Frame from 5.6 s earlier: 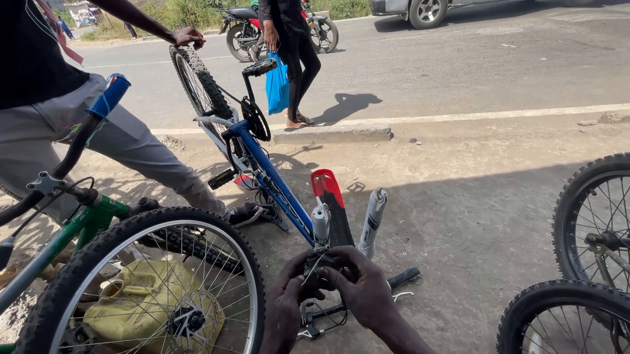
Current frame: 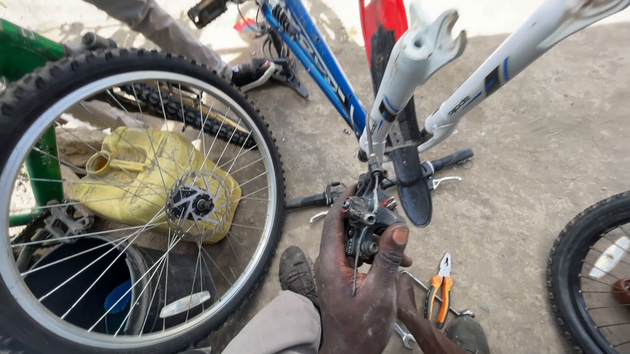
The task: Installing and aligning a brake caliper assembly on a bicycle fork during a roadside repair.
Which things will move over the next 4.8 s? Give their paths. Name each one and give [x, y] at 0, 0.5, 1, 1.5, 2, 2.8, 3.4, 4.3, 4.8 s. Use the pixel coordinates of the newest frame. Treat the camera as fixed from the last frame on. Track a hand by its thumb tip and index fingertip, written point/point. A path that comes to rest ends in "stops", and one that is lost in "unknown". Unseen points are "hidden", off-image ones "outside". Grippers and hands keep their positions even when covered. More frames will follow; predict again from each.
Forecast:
black disc brake caliper: [366, 222] [360, 222] [363, 203] [358, 210] [391, 202] [347, 175] [371, 194] [379, 203] [378, 208]
silver hex key: hidden [404, 275] [403, 262] [401, 247] [465, 153] [477, 166] [474, 167] [446, 180] [445, 169]
left hand: [398, 226]/[361, 188] [393, 217]/[383, 211] [395, 205]/[365, 174] [397, 207]/[365, 168] [431, 201]/[381, 163] [334, 176]/[378, 163] [280, 193]/[384, 164] [367, 225]/[368, 165] [366, 230]/[370, 166]

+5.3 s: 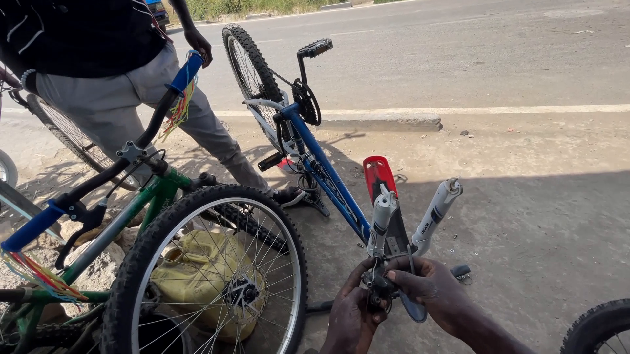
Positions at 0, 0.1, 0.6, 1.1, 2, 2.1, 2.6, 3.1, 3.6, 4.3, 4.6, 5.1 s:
left hand: [371, 297]/[373, 261] [369, 294]/[371, 260] [364, 296]/[370, 263] [369, 295]/[374, 266] [368, 294]/[370, 265] [368, 295]/[369, 266] [375, 295]/[373, 268] [371, 295]/[373, 269] [367, 285]/[374, 272] [368, 282]/[375, 269] [368, 274]/[377, 265] [395, 289]/[382, 273]
right hand: [385, 275]/[380, 274] [384, 275]/[379, 274] [386, 274]/[384, 273] [384, 283]/[387, 282] [388, 284]/[383, 276] [390, 282]/[384, 276] [405, 265]/[397, 263] [388, 286]/[382, 281] [390, 286]/[383, 281] [392, 283]/[384, 280] [391, 278]/[385, 274] [387, 274]/[385, 269]

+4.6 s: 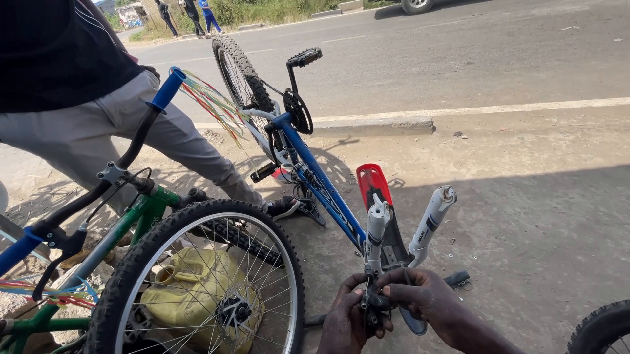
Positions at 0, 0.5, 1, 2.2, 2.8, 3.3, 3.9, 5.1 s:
black disc brake caliper: [375, 302] [373, 294] [377, 293] [375, 295] [377, 294] [376, 296] [379, 289] [379, 287]
left hand: [361, 288]/[370, 277] [389, 303]/[376, 285] [377, 292]/[371, 271] [362, 285]/[376, 272] [360, 282]/[375, 271] [359, 281]/[378, 272] [360, 280]/[386, 277] [361, 278]/[391, 278]
right hand: [385, 291]/[378, 287] [381, 286]/[379, 281] [381, 284]/[383, 285] [381, 285]/[387, 289] [385, 275]/[378, 279] [386, 279]/[380, 281] [395, 270]/[382, 271] [396, 271]/[384, 270]

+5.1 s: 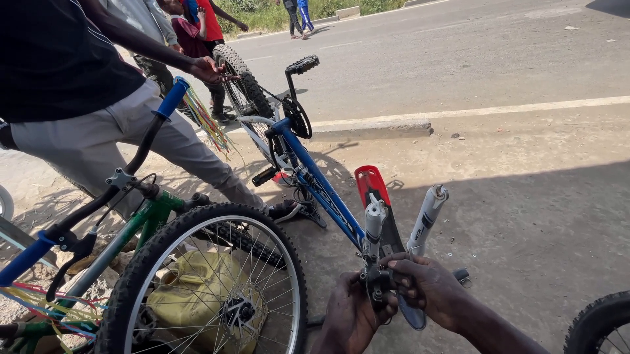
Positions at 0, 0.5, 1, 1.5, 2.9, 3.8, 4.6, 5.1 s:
black disc brake caliper: [377, 280] [382, 278] [377, 282] [378, 284] [379, 281] [363, 264] [365, 246] [355, 227]
left hand: [360, 272]/[388, 271] [358, 264]/[388, 264] [360, 279]/[388, 279] [363, 283]/[386, 275] [363, 269]/[388, 270] [337, 253]/[376, 252] [372, 264]/[346, 218] [367, 237]/[338, 213]
right hand: [393, 264]/[381, 265] [394, 260]/[385, 260] [395, 261]/[382, 265] [407, 263]/[390, 260] [401, 267]/[392, 264] [379, 269]/[372, 253] [376, 238]/[374, 245] [379, 231]/[370, 227]

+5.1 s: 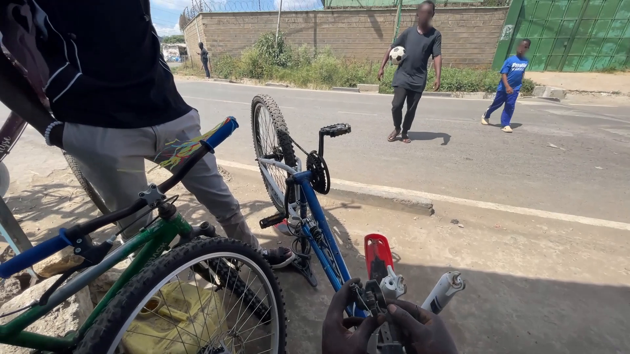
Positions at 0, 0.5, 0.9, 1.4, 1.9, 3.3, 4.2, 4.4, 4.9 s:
black disc brake caliper: [369, 298] [368, 308] [360, 320] [347, 339] [360, 345] [399, 249] [400, 254] [397, 254] [394, 253]
silver hex key: hidden hidden outside outside hidden [426, 247] [417, 246] [415, 249] [411, 251]
white bicycle fork with red and black mudguard: [413, 297] [413, 297] [413, 297] [413, 297] [413, 297] [391, 303] stops
left hand: [384, 312]/[356, 279] [384, 316]/[355, 281] [367, 334]/[356, 298] [354, 350]/[348, 319] outside/[355, 333] [379, 255]/[381, 245] [366, 259]/[377, 264] [368, 261]/[362, 262] [377, 258]/[378, 250]
right hand: [391, 307]/[381, 301] [403, 327]/[390, 317] [405, 343]/[383, 327] outside/[374, 350] [390, 349]/[378, 350] [410, 249]/[399, 257] [405, 247]/[407, 260] [403, 249]/[405, 265] [401, 247]/[394, 258]

